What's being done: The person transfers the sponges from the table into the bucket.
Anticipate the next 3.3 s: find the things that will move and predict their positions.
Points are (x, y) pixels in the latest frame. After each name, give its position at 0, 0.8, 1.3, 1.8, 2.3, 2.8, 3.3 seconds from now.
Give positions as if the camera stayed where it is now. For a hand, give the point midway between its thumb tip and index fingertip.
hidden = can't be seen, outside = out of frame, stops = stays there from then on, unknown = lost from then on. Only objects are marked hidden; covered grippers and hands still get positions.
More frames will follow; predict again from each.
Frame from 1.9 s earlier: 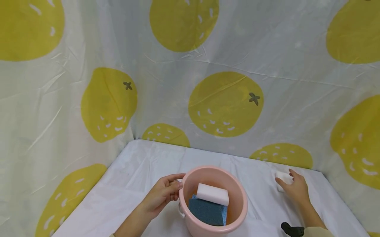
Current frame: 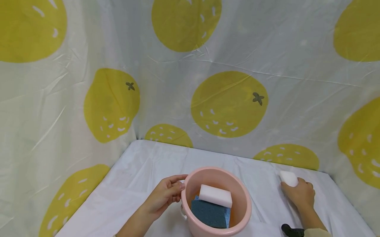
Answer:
white rectangular sponge: (289, 178) (287, 168) (281, 161) (264, 155) (250, 157) (227, 175) (216, 188)
right hand: (297, 184) (294, 170) (287, 163) (269, 157) (253, 159) (227, 177) (217, 189)

